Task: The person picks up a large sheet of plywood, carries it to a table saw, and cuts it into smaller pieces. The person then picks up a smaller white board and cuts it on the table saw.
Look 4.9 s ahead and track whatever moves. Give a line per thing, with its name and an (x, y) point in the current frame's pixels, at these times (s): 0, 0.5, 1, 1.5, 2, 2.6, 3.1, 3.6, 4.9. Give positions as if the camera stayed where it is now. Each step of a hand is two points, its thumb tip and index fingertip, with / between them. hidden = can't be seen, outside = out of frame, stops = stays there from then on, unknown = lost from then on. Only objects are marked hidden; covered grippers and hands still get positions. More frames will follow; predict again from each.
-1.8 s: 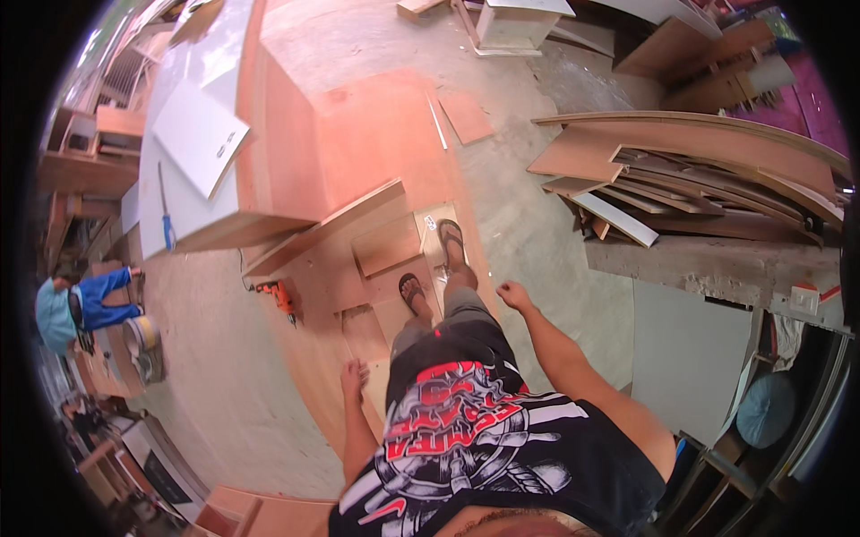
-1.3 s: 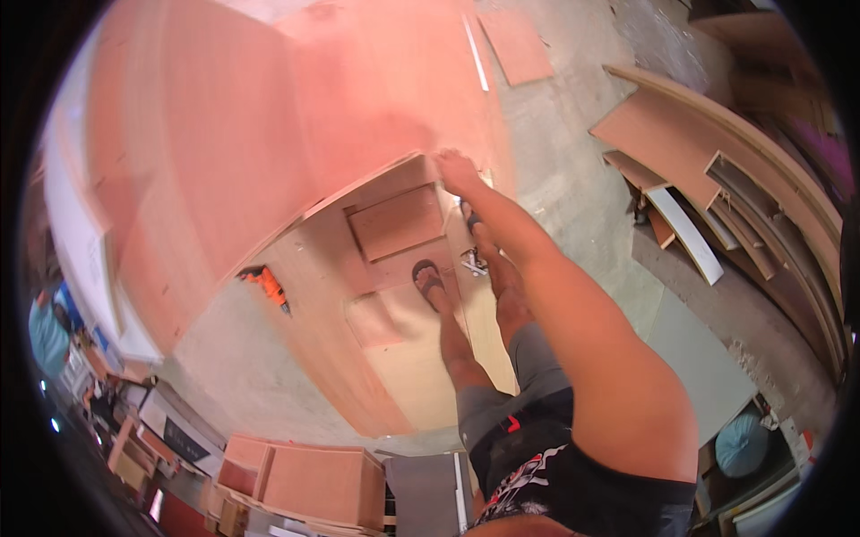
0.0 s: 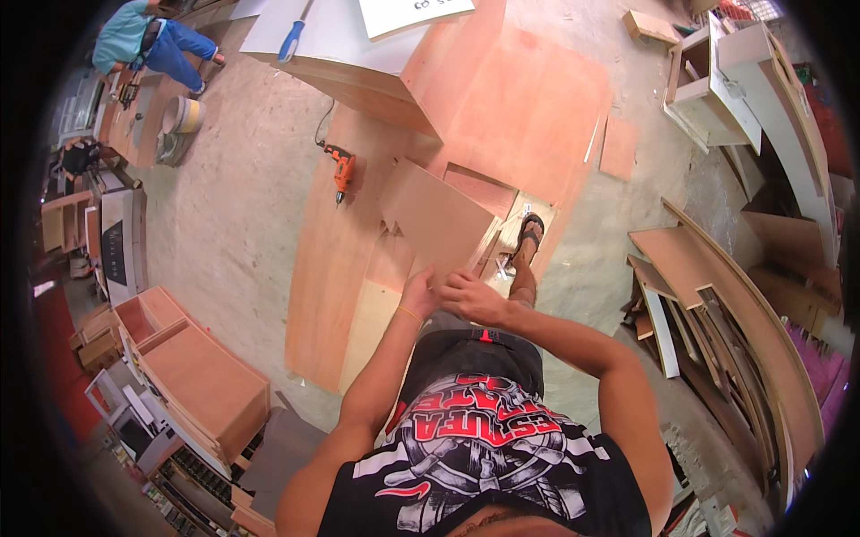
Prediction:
notched plywood panel: (435, 222) (401, 228) (398, 220) (389, 228) (339, 299) (328, 324) (276, 313) (225, 202) outside
left hand: (425, 260)/(440, 262) (377, 264)/(389, 263) (377, 259)/(387, 259) (345, 291)/(356, 290) (315, 363)/(322, 354) (298, 366)/(302, 365) (225, 335)/(230, 338) (152, 222)/(159, 218) outside
right hand: (454, 309)/(448, 304) (441, 304)/(437, 294) (509, 213)/(508, 208) (378, 235)/(377, 237) (298, 312)/(300, 308) (245, 204)/(252, 206) (267, 129)/(276, 130) (251, 108)/(258, 111) outside

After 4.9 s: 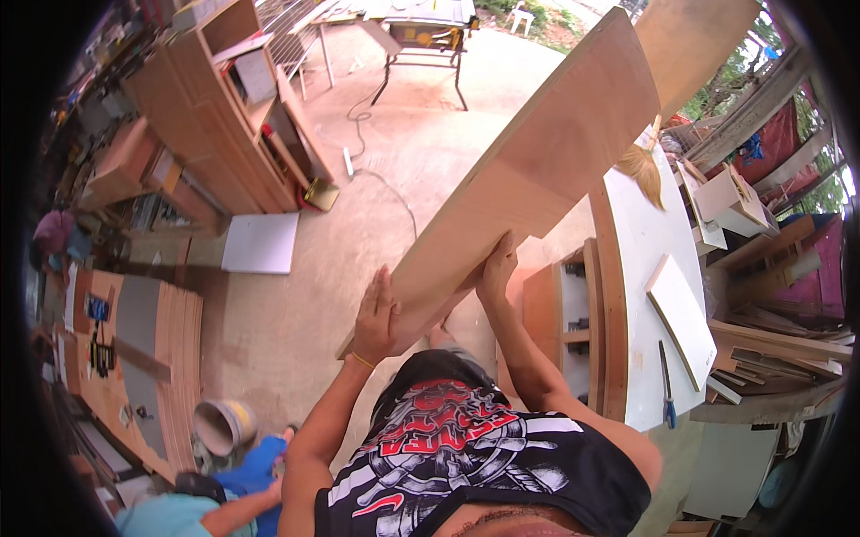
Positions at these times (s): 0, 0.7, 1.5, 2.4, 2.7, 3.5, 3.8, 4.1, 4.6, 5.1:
notched plywood panel: (517, 181) (508, 125) (450, 78) (384, 18) (367, 16) (355, 43) (349, 39) (349, 31) stops
wide white offcut block: hidden hidden (401, 6) (401, 6) (401, 6) (401, 6) (401, 6) (398, 5) (379, 12) (379, 12)
narrow white offcut strip: hidden hidden (423, 0) (423, 0) (423, 0) (423, 0) (423, 0) (423, 0) outside outside
left hand: (396, 305)/(384, 274) outside (408, 1)/outside (422, 59)/(409, 61) (367, 125)/(356, 133) (344, 70)/(349, 83) (330, 51)/(335, 62) (320, 55)/(326, 61) (324, 47)/(328, 58) (338, 87)/(340, 101)
right hand: (512, 233)/(494, 226) (516, 160)/(521, 165) (490, 96)/(503, 101) (438, 18)/(441, 22) outside (369, 28)/(370, 39) (360, 26)/(361, 36) (392, 15)/(402, 13) (415, 12)/(425, 7) (388, 11)/(392, 6)

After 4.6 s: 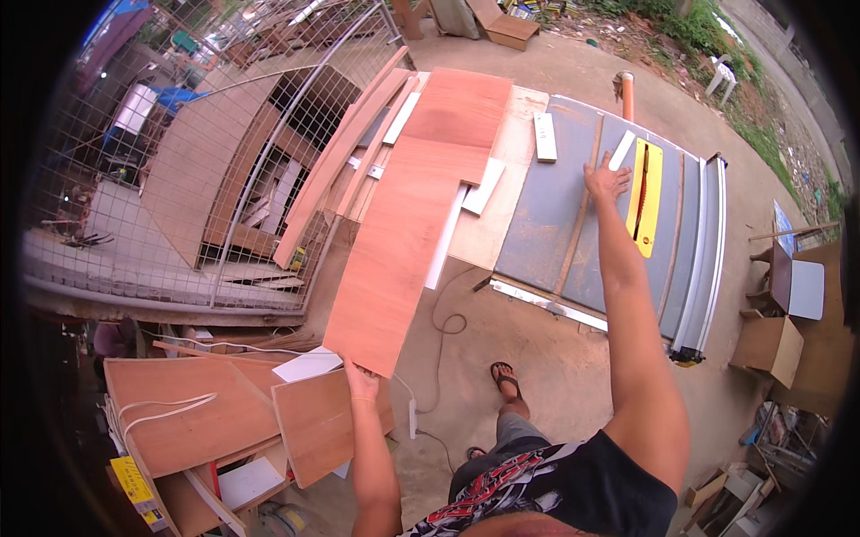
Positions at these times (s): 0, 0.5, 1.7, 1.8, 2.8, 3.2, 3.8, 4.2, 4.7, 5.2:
white board marked 5K 139: hidden hidden hidden hidden hidden outside outside outside outside (178, 533)
white offcut with writing: (544, 137) (514, 121) hidden hidden hidden hidden hidden hidden hidden hidden
narrow white offcut strip: (621, 150) (523, 130) hidden hidden hidden hidden hidden hidden hidden hidden
left hand: (337, 352)/(357, 346) (372, 449)/(378, 453) outside outside outside outside outside outside outside (193, 523)/(193, 527)
right hand: (586, 166)/(610, 152) (515, 160)/(527, 136) (384, 480)/(389, 469) (375, 477)/(378, 465) (306, 536)/(310, 532) outside outside/(265, 536) (238, 519)/(239, 519) (206, 516)/(208, 515) (211, 525)/(215, 524)

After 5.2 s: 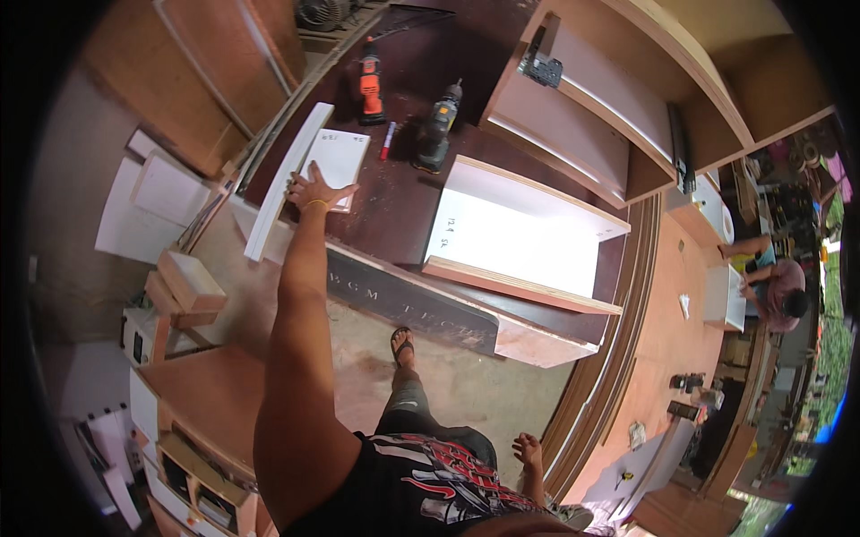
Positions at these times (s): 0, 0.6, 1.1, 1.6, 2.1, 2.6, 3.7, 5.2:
white board marked 5K 139: (335, 166) (411, 223) outside outside outside outside outside outside
left hand: (358, 191)/(314, 163) (324, 189)/(325, 179) (520, 491)/(530, 471) outside outside outside outside outside
right hand: (520, 435)/(519, 435) (498, 444)/(496, 442) (515, 523)/(515, 511) outside outside outside outside outside

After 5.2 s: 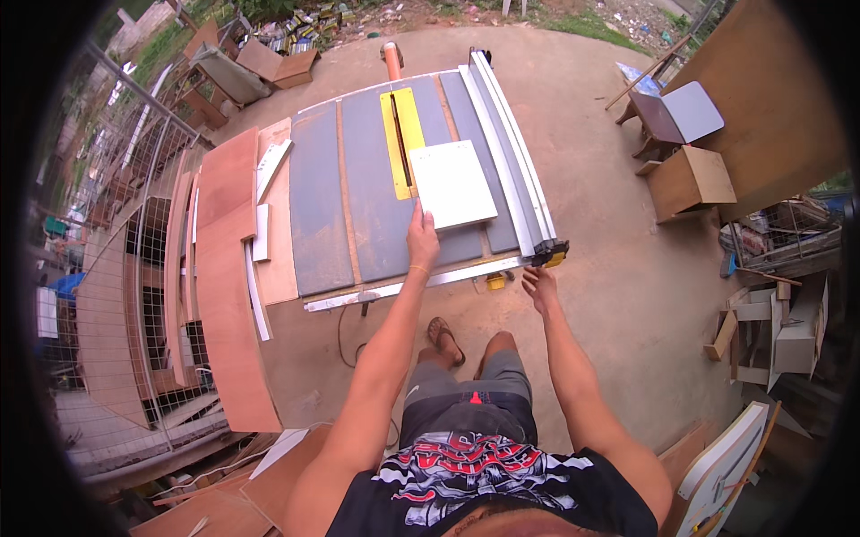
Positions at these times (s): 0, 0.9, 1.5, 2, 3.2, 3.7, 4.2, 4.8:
white board marked 5K 139: (453, 184) (445, 168) stops
aluminium table saw rip fence: (511, 150) (511, 150) (520, 150) (517, 160) (507, 161) (499, 155) (495, 154) (494, 162)
left hand: (435, 214)/(424, 201) (461, 211)/(430, 183) (464, 210)/(430, 180) (466, 208)/(431, 180) (466, 209)/(431, 181) (467, 211)/(430, 182) (460, 216)/(429, 182) (460, 215)/(427, 182)
right hand: (543, 268)/(537, 264) (543, 272)/(539, 267) (506, 307)/(496, 309) (497, 311)/(503, 309) (494, 314)/(502, 310) (497, 321)/(495, 320) (488, 311)/(490, 312) (485, 315)/(491, 307)

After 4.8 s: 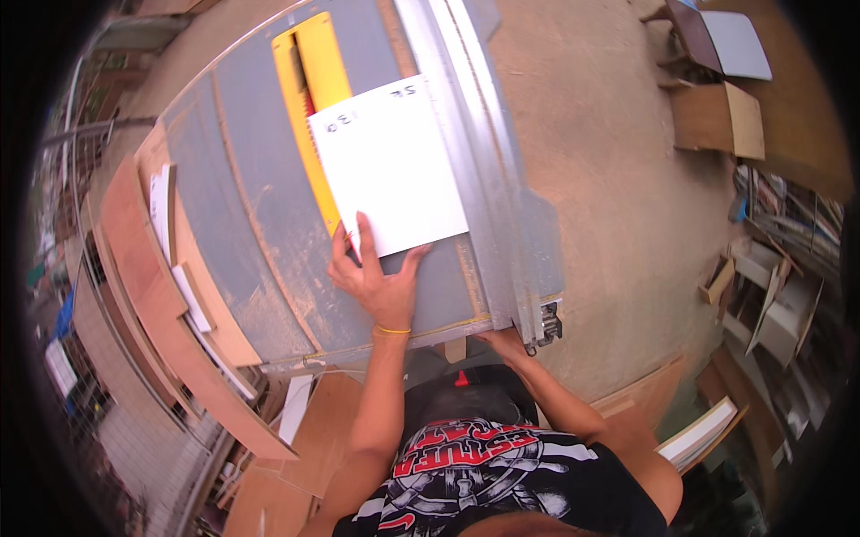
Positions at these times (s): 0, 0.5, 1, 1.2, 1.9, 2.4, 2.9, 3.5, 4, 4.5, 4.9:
white board marked 5K 139: (388, 168) (390, 167) (385, 168) (387, 167) (393, 174) (415, 247) (413, 247) (444, 232) (444, 249) (425, 253) (406, 247)
aluminium table saw rip fence: (477, 161) (477, 141) (512, 119) stops
left hand: (426, 247)/(363, 215) (437, 243)/(365, 212) (407, 234)/(356, 217) (410, 232)/(358, 214) (428, 243)/(369, 217) (447, 313)/(399, 287) (451, 317)/(405, 289) (458, 325)/(409, 290) (437, 322)/(387, 297) (410, 311)/(368, 285) (393, 302)/(356, 280)
right hand: (469, 330)/(476, 308) (512, 312)/(509, 298) (563, 206)/(566, 192) (555, 191)/(557, 175) (375, 108)/(377, 81) (408, 187)/(401, 159) (415, 187)/(407, 166) (487, 164)/(489, 131) (570, 333)/(568, 333) (541, 346)/(540, 341) (530, 342)/(530, 334)

